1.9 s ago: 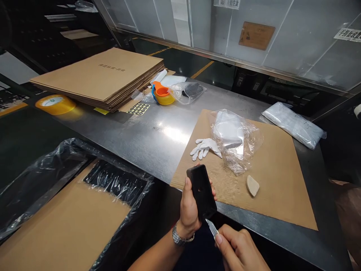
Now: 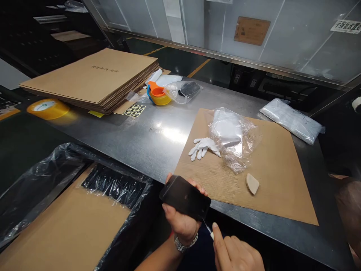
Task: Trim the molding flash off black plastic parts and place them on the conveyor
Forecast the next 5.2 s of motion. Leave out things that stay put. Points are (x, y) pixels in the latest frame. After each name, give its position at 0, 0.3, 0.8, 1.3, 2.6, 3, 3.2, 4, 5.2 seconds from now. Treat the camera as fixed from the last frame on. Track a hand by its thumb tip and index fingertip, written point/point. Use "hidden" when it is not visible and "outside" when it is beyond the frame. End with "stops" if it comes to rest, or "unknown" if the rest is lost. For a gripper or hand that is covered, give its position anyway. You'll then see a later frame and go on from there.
black plastic housing: (186, 198) (191, 194) (199, 193) (201, 194) (204, 197) (204, 195) (204, 195) (208, 196) (223, 204)
cream utility knife: (213, 236) (215, 233) (226, 223) (228, 227) (229, 228) (230, 226) (232, 226) (226, 227) (272, 196)
left hand: (166, 199)/(172, 175) (175, 186)/(182, 169) (187, 176)/(207, 180) (188, 177)/(207, 177) (193, 181)/(199, 169) (195, 177)/(203, 170) (196, 175)/(213, 182) (201, 181)/(206, 170) (223, 188)/(232, 200)
right hand: (221, 236)/(215, 224) (227, 237)/(217, 220) (236, 231)/(227, 215) (231, 231)/(227, 213) (235, 231)/(227, 218) (235, 229)/(229, 215) (236, 229)/(229, 218) (225, 225)/(225, 243) (214, 231)/(213, 222)

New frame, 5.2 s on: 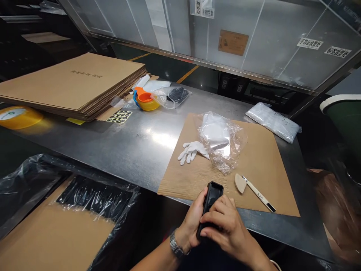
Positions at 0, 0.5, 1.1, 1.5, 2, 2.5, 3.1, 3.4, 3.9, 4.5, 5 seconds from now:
black plastic housing: (210, 205) (213, 221) (211, 216) (208, 215) (208, 206) (217, 221) (209, 188) (212, 185) (218, 190) stops
left hand: (211, 189)/(218, 200) (211, 193)/(226, 218) (208, 192)/(224, 212) (205, 191)/(222, 214) (206, 186)/(220, 205) (220, 198)/(226, 212) (206, 173)/(214, 179) (209, 173)/(211, 172) (208, 178)/(208, 169) (220, 157)/(226, 146) (222, 145)/(219, 136)
right hand: (201, 231)/(200, 223) (225, 188)/(220, 188) (220, 199)/(218, 190) (227, 186)/(223, 192) (216, 231)/(209, 227) (215, 251)/(216, 256) (229, 173)/(228, 178) (232, 156)/(229, 156) (218, 148)/(219, 145) (223, 140)/(222, 141) (229, 139)/(228, 143)

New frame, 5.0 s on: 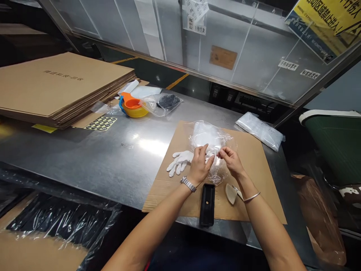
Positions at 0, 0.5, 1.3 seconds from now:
black plastic housing: (208, 205) (208, 205) (214, 226)
small clear plastic bag: (216, 167) (212, 164) (216, 184)
left hand: (213, 156)/(210, 146) (205, 167)/(209, 164) (205, 195)/(212, 193)
right hand: (220, 150)/(219, 154) (214, 168)/(213, 171) (221, 226)/(217, 233)

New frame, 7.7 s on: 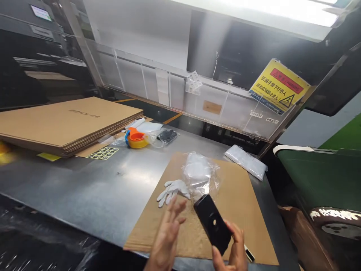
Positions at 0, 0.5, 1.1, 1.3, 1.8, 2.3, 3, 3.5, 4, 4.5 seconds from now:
black plastic housing: (213, 224) (177, 256) outside outside outside outside outside outside (187, 253) (185, 250)
beige wedge-shaped polishing pad: hidden (216, 222) outside outside outside (212, 245) (213, 242) (210, 253) outside outside
left hand: (171, 221)/(177, 204) (171, 228)/(192, 225) outside outside outside outside (182, 262)/outside (179, 261)/outside (176, 233)/(196, 240) (180, 226)/(195, 246)
right hand: (214, 249)/(227, 225) (214, 225)/(215, 218) outside outside outside (215, 262)/(210, 238) (217, 253)/(211, 234) (215, 269)/(210, 243) outside outside/(174, 262)

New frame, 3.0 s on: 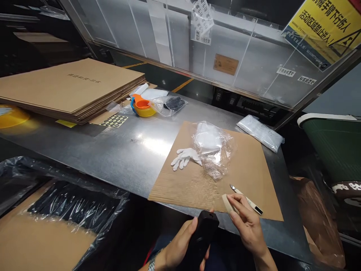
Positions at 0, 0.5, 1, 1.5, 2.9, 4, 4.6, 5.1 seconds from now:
black plastic housing: (201, 238) (201, 234) (202, 209) (201, 207) (202, 220) (208, 220) (202, 234) (206, 236)
beige wedge-shaped polishing pad: (228, 205) (226, 216) (196, 230) (196, 230) (222, 187) stops
left hand: (199, 216)/(208, 254) (196, 215)/(213, 235) (191, 193)/(210, 200) (194, 188)/(209, 205) (208, 235)/(214, 212) (209, 231)/(213, 203) (203, 213)/(214, 226) (202, 220)/(215, 222)
right hand: (231, 212)/(225, 197) (230, 225)/(224, 205) (194, 239)/(188, 223) (197, 238)/(191, 217) (223, 190)/(220, 181) (219, 216)/(217, 213) stops

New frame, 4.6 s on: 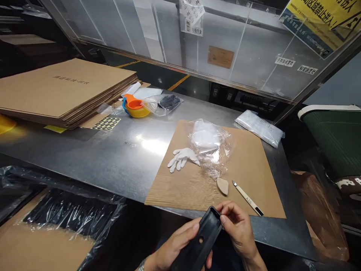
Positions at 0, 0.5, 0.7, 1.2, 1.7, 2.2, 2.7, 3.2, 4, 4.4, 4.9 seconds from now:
black plastic housing: (200, 241) (204, 243) (204, 242) (203, 242) (203, 240) (190, 212) (180, 197) (178, 198) stops
cream utility knife: (248, 199) (248, 199) (248, 199) (248, 199) (248, 199) (242, 190) (199, 234) (193, 241) stops
left hand: (200, 218)/(213, 230) (199, 226)/(214, 226) (199, 227)/(214, 228) (197, 229)/(211, 223) (196, 226)/(212, 224) (185, 198)/(199, 200) (170, 186)/(188, 186) (167, 187)/(187, 188) (164, 188)/(184, 188) stops
right hand: (221, 217)/(221, 216) (220, 218)/(218, 216) (219, 218)/(218, 216) (216, 217)/(214, 215) (219, 208)/(217, 214) (241, 191)/(243, 195) (195, 237)/(197, 256) (187, 236)/(187, 257) stops

